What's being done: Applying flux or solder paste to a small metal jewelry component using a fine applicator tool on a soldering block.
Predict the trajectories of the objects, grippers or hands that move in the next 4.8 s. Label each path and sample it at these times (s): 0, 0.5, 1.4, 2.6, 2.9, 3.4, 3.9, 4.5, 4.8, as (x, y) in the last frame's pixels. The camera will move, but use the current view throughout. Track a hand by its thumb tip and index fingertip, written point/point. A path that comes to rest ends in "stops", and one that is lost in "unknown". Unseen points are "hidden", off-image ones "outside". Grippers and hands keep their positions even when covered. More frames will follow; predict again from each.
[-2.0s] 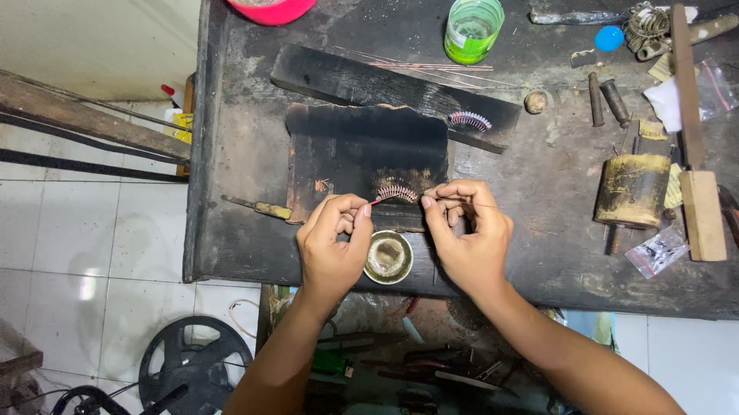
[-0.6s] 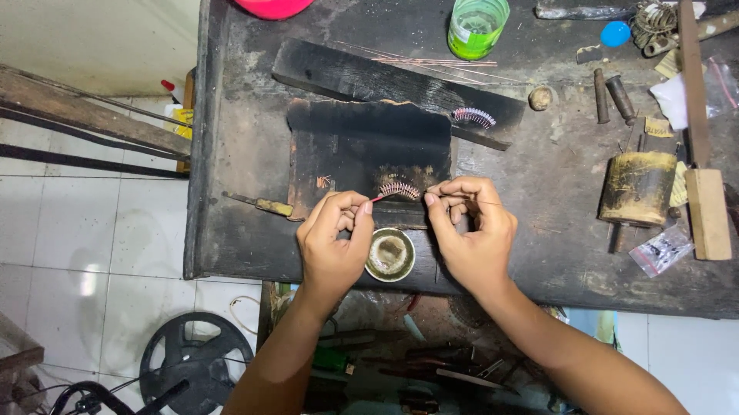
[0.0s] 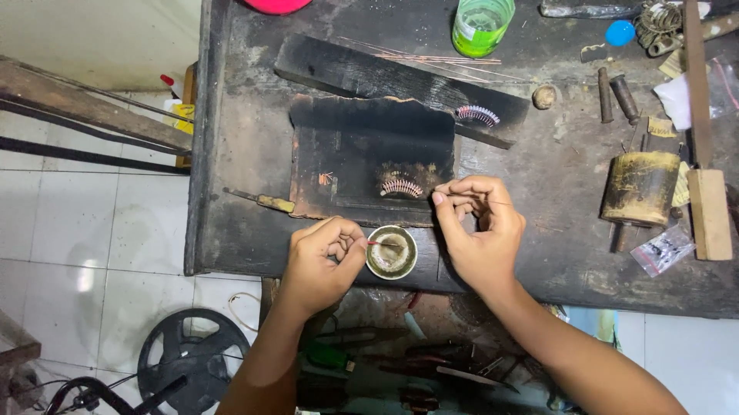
thin red-handled applicator: (379, 243) (376, 241) (379, 242) (380, 196) stops
left hand: (360, 239)/(360, 244) (358, 236)/(360, 241) (362, 237)/(362, 242) (365, 200)/(369, 202) stops

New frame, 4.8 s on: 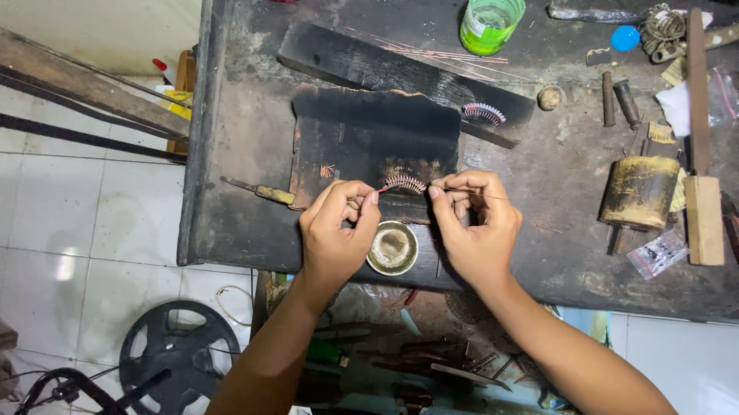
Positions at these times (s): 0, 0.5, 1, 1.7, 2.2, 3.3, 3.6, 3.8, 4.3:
thin red-handled applicator: (382, 190) (380, 189) (380, 189) (375, 221) (380, 236) (385, 189) stops
left hand: (370, 191)/(372, 194) (368, 188)/(373, 193) (368, 189)/(372, 194) (362, 216)/(364, 223) (361, 230)/(361, 236) (371, 192)/(374, 191) stops

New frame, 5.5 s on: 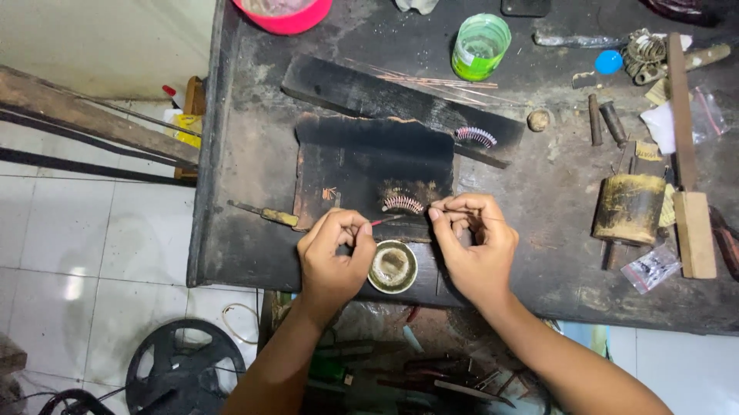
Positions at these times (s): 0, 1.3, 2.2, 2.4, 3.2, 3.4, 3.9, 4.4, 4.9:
thin red-handled applicator: (380, 221) (379, 256) (371, 251) (371, 252) (381, 258) (380, 257) (374, 214) stops
left hand: (363, 222)/(367, 228) (361, 253)/(362, 260) (356, 250)/(357, 255) (355, 251)/(357, 257) (364, 253)/(366, 259) (363, 254)/(365, 260) (357, 219)/(362, 221) (362, 212)/(367, 216) (361, 213)/(366, 214)

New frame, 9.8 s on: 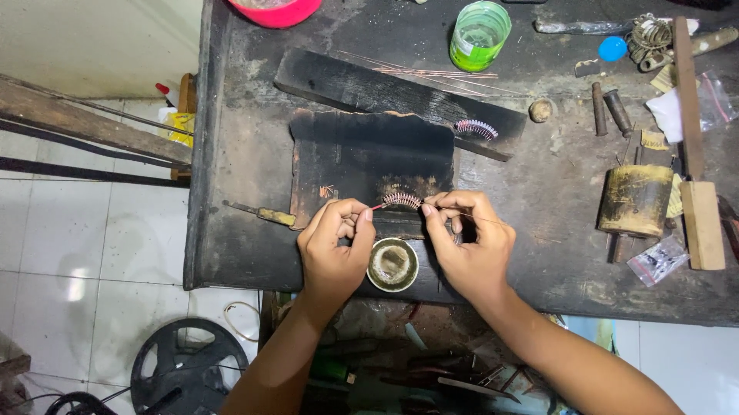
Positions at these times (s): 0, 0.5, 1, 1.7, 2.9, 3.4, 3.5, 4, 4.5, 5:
thin red-handled applicator: (378, 206) (377, 206) (377, 207) (374, 226) (380, 253) (378, 254) (379, 254) (377, 252) (373, 209) (376, 207)
left hand: (364, 209)/(367, 212) (364, 210)/(367, 212) (364, 209)/(367, 212) (357, 224)/(362, 233) (362, 250)/(363, 257) (360, 250)/(362, 258) (361, 250)/(363, 259) (357, 247)/(361, 254) (355, 213)/(362, 215) (362, 211)/(365, 213)

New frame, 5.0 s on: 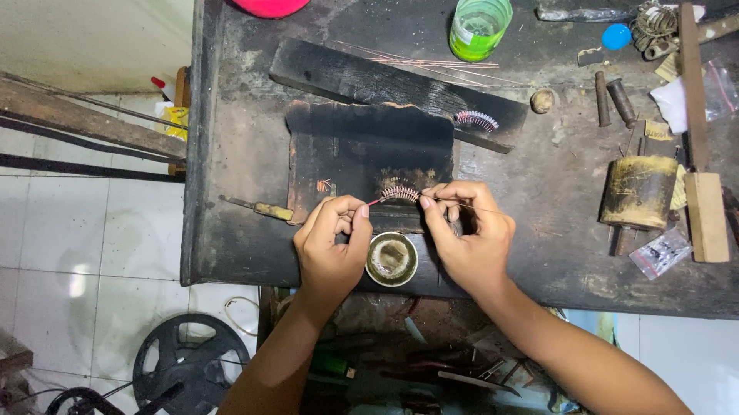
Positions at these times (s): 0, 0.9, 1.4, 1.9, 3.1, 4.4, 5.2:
thin red-handled applicator: (375, 202) (375, 202) (375, 202) (375, 202) (373, 204) (375, 203) (370, 244)
left hand: (360, 206)/(364, 209) (359, 206)/(363, 207) (360, 206)/(363, 207) (359, 206)/(363, 207) (361, 208)/(363, 207) (360, 209)/(364, 204) (355, 242)/(359, 243)

